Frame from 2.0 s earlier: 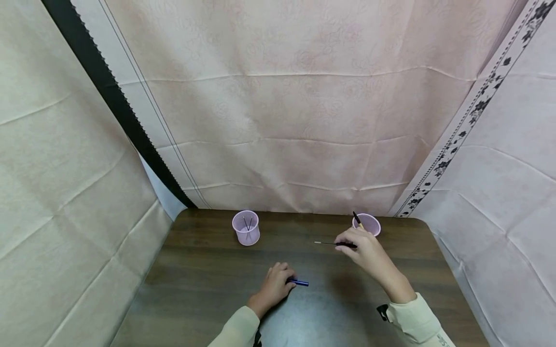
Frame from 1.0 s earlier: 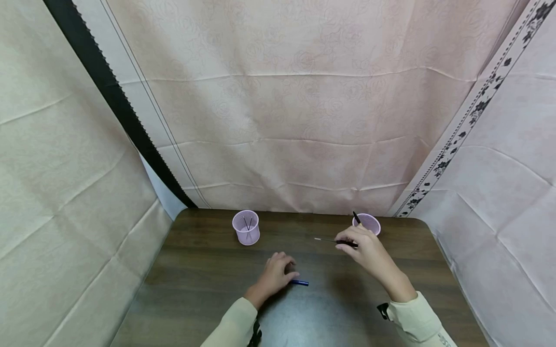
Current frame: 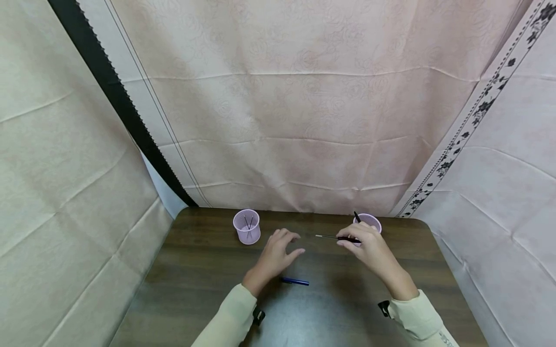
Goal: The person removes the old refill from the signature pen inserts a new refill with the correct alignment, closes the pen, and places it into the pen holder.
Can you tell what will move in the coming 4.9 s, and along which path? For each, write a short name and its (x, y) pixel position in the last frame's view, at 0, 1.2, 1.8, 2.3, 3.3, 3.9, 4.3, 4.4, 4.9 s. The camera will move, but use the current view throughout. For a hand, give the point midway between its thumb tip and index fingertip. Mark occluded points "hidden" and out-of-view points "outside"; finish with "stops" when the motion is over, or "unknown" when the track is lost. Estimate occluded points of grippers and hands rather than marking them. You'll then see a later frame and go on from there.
thin pen refill: (333, 237) (331, 238) (328, 238) (327, 240) (326, 240) (322, 240) (320, 241) stops
left hand: (301, 245) (320, 237) (325, 240) (326, 241) (322, 242) (319, 241) (317, 241) stops

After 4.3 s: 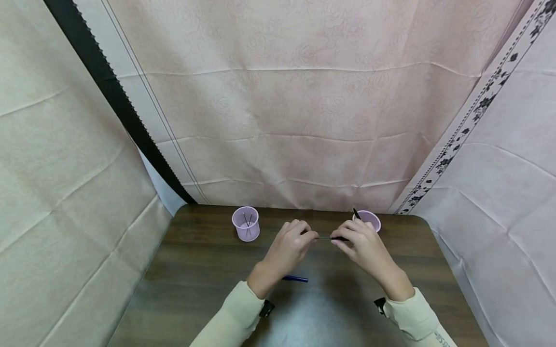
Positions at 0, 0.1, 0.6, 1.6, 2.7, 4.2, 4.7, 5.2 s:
thin pen refill: (319, 238) (318, 238) (316, 238) (310, 237) (302, 237) (302, 245) (300, 248) (300, 250)
left hand: (316, 239) (315, 238) (313, 239) (306, 238) (297, 237) (297, 245) (294, 248) (294, 251)

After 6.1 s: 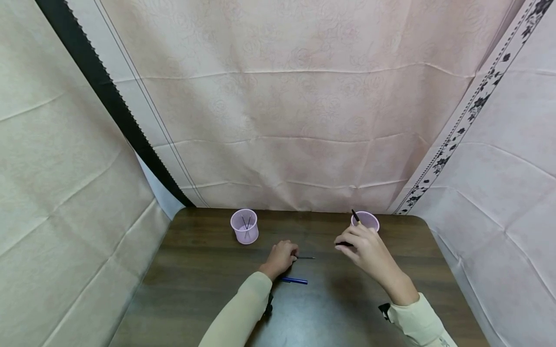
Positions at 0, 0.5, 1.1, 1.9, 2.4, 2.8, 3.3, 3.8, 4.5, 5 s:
left hand: (295, 258) (295, 259) (295, 259) (295, 251) (294, 250) (292, 248) (288, 245) (279, 235) (256, 226) (254, 227)

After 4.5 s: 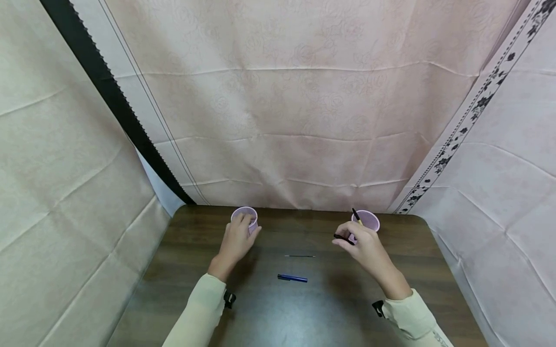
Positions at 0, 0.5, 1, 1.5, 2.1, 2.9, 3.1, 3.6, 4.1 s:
left hand: (256, 224) (254, 225) (255, 227) (253, 226) (247, 220) stops

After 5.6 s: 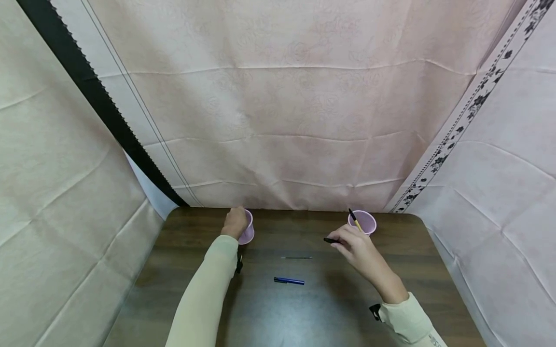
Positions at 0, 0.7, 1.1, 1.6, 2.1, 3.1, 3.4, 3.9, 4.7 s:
thin pen refill: hidden hidden hidden hidden hidden (243, 211) (244, 212) (248, 214) (264, 221)
left hand: (241, 217) (242, 218) (242, 219) (242, 219) (242, 219) (240, 216) (241, 215) (248, 216) (265, 221)

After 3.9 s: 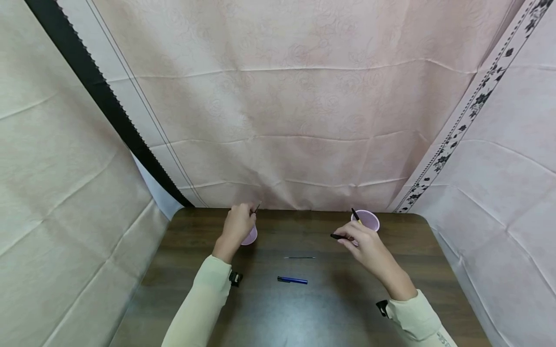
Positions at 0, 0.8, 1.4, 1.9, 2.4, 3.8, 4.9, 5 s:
thin pen refill: (251, 214) (267, 220) (275, 222) (285, 225) (294, 227) (308, 230) (316, 234) (317, 234)
left hand: (251, 216) (268, 220) (276, 222) (285, 225) (294, 227) (308, 230) (313, 233) (314, 234)

